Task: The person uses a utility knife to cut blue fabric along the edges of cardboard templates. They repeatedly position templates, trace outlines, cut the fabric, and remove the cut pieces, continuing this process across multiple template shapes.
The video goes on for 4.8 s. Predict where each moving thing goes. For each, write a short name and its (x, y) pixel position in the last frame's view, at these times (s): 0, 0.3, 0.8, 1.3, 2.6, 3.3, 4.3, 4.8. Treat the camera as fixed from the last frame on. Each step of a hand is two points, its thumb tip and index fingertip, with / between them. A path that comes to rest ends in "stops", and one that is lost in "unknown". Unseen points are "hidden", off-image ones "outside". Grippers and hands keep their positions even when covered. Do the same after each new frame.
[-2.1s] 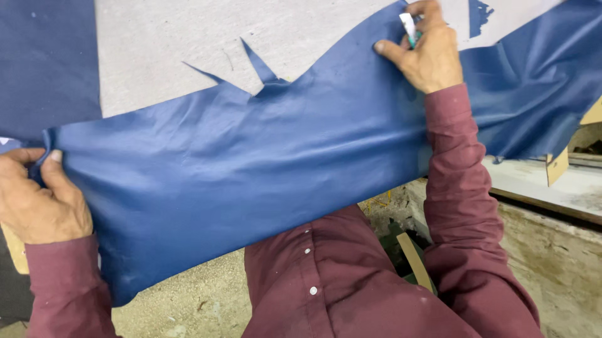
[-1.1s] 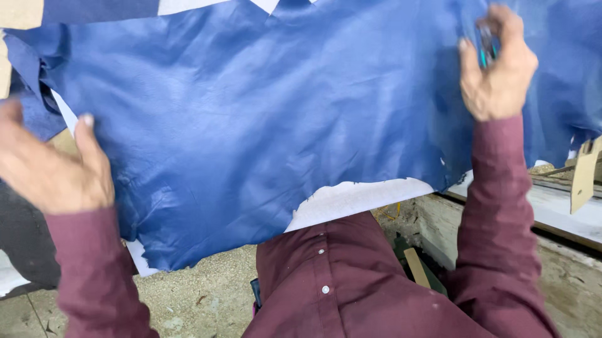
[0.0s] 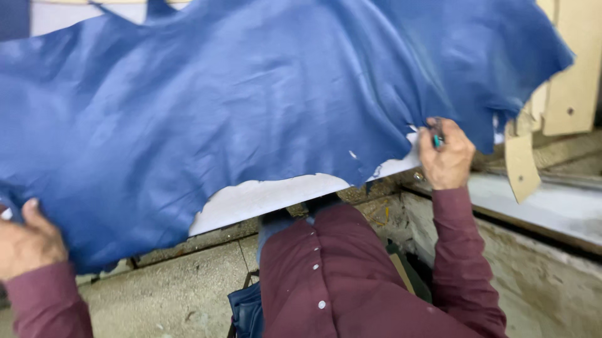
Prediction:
large blue leather sheet: (268, 99) (240, 103) (258, 100) (269, 106) (252, 101) stops
teal utility knife: (437, 137) (471, 111) (495, 123) (410, 138) (361, 173) (352, 120) (413, 115) (425, 131)
right hand: (422, 121)/(429, 114) (463, 108)/(462, 106) (486, 124)/(485, 123) (401, 124)/(409, 110) (352, 171)/(346, 155) (336, 114)/(340, 89) (395, 108)/(412, 80) (409, 116)/(425, 93)

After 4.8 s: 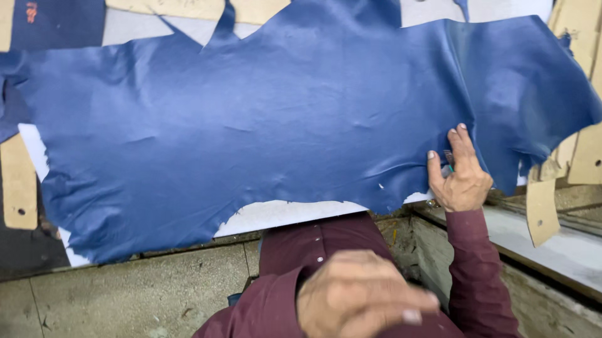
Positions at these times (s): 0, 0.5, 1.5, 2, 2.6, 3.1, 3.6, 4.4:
teal utility knife: (449, 167) (447, 162) outside outside (572, 64) (470, 131) (449, 134) (430, 134)
large sleeve-shaped cardboard template: hidden hidden outside outside (361, 66) (295, 118) (277, 122) (251, 127)
left hand: (390, 303)/(412, 290) outside (261, 161)/(213, 134) (272, 164)/(223, 132) (281, 235)/(272, 226) (185, 195)/(140, 174) (183, 195)/(137, 169) (179, 201)/(125, 170)
right hand: (434, 151)/(453, 131) (435, 152)/(450, 132) outside outside (522, 56)/(516, 41) (438, 123)/(438, 113) (420, 125)/(425, 115) (409, 126)/(422, 112)

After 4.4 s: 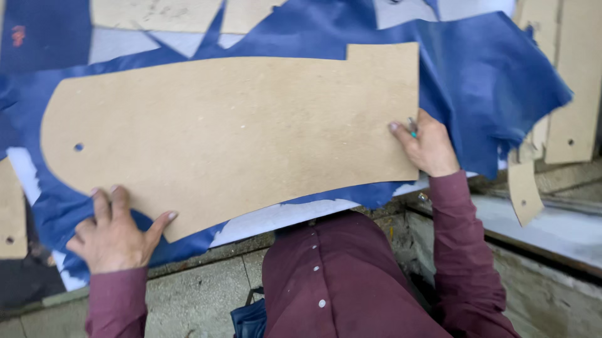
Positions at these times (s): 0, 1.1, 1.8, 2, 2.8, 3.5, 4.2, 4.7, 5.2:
large blue leather sheet: (315, 38) (315, 38) (315, 38) (315, 38) (315, 38) (315, 38) (315, 38) (263, 119) (271, 119)
teal utility knife: (413, 131) (390, 264) (408, 156) (437, 175) outside (417, 120) (446, 176) (450, 161) (448, 171)
large sleeve-shaped cardboard template: (240, 136) (195, 150) (240, 131) (254, 130) outside hidden hidden hidden hidden
left hand: (173, 214)/(115, 187) (156, 214)/(106, 177) (175, 206)/(112, 175) (176, 203)/(114, 176) (199, 182)/(135, 162) (298, 209)/(258, 161) (218, 203)/(162, 163) (104, 248)/(66, 251) (100, 249)/(76, 263)
right hand: (392, 124)/(404, 110) (298, 248)/(302, 201) (396, 152)/(421, 132) (410, 145)/(411, 137) outside (399, 106)/(411, 91) (430, 158)/(447, 148) (428, 138)/(443, 137) (437, 149)/(437, 139)

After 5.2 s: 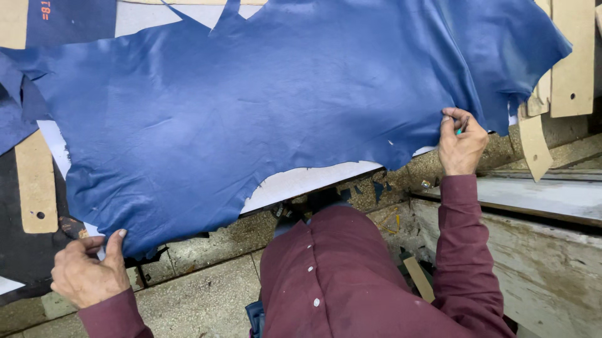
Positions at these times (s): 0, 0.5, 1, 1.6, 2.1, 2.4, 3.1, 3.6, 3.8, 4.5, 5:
large blue leather sheet: (287, 94) (314, 134) (313, 138) (311, 135) (311, 135) (311, 135) (306, 138) (294, 127) (297, 123) (326, 122) (313, 120)
teal utility knife: (459, 131) (496, 161) (477, 175) (403, 129) (400, 131) (433, 120) (433, 50) (440, 42) (428, 41) (435, 51) (369, 113)
dark blue leather piece with red stamp: (71, 21) (71, 21) (71, 21) (91, 27) outside hidden hidden hidden hidden hidden hidden
left hand: (124, 233)/(101, 247) (134, 256)/(125, 269) (166, 271)/(154, 266) (111, 66)/(79, 67) outside unknown
right hand: (447, 110)/(446, 101) (486, 144)/(480, 134) (471, 161)/(472, 152) (380, 121)/(397, 122) (380, 123)/(397, 129) (415, 109)/(427, 102) (406, 52)/(426, 41) (422, 24)/(433, 31) (417, 32)/(427, 33) (426, 48)/(435, 23) (357, 102)/(361, 82)

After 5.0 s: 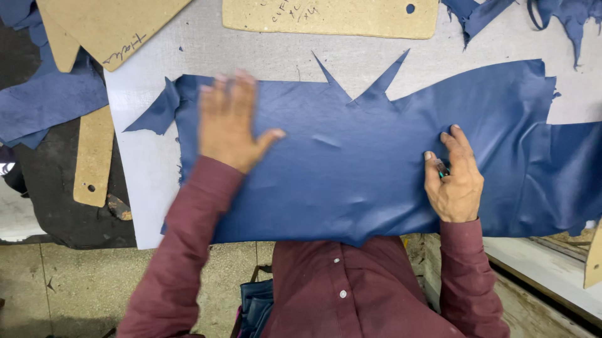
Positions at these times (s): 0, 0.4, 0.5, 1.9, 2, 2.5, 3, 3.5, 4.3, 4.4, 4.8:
teal utility knife: (442, 170) (418, 191) (409, 197) (388, 195) (389, 196) (357, 195) (341, 210) (344, 205) (347, 197) (325, 230) (342, 198)
small curved tapered cardboard template: hidden hidden hidden outside (22, 28) (257, 145) (260, 173) (254, 180) (288, 140) (312, 136) (267, 132)
left hand: (294, 136)/(259, 73) (239, 125)/(204, 78) (251, 141)/(214, 91) outside (31, 88)/(35, 72) (197, 127)/(202, 116) (212, 155)/(179, 125) (203, 166)/(166, 135) (266, 221)/(244, 201) (274, 221)/(257, 196) (198, 158)/(179, 133)
right hand: (432, 153)/(445, 135) (399, 176)/(405, 158) (384, 184)/(386, 167) (369, 183)/(370, 179) (369, 183)/(370, 179) (343, 186)/(351, 172) (331, 199)/(338, 180) (315, 205)/(325, 179) (314, 194)/(320, 192) (304, 198)/(303, 196) (322, 190)/(330, 173)

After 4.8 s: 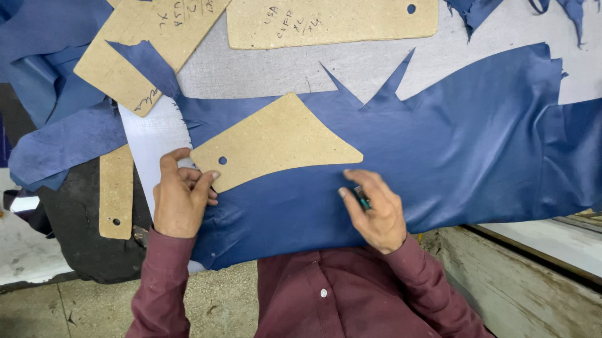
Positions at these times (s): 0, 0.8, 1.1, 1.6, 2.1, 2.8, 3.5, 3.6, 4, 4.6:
large blue leather sheet: (400, 160) (400, 160) (400, 160) (400, 160) (409, 155) (417, 159) (414, 159) (419, 158) (400, 158) (400, 158)
teal utility knife: (362, 199) (370, 188) (371, 181) (373, 181) (406, 236) (403, 261) (363, 281) (363, 278) (366, 267) (359, 182)
left hand: (214, 176)/(191, 154) (217, 175)/(205, 152) (210, 176)/(204, 154) (215, 253)/(210, 251) (256, 250)/(246, 240) (256, 290)/(255, 269) (267, 295)/(251, 275) (266, 291)/(252, 272) (253, 289)/(244, 269) (259, 172)/(246, 144)
right hand: (341, 194)/(347, 176) (356, 179)/(361, 167) (353, 178)/(359, 160) (356, 178)/(364, 161) (392, 217)/(392, 210) (380, 243)/(381, 233) (341, 250)/(352, 252) (341, 249)/(353, 251) (343, 255)/(347, 248) (333, 179)/(354, 162)

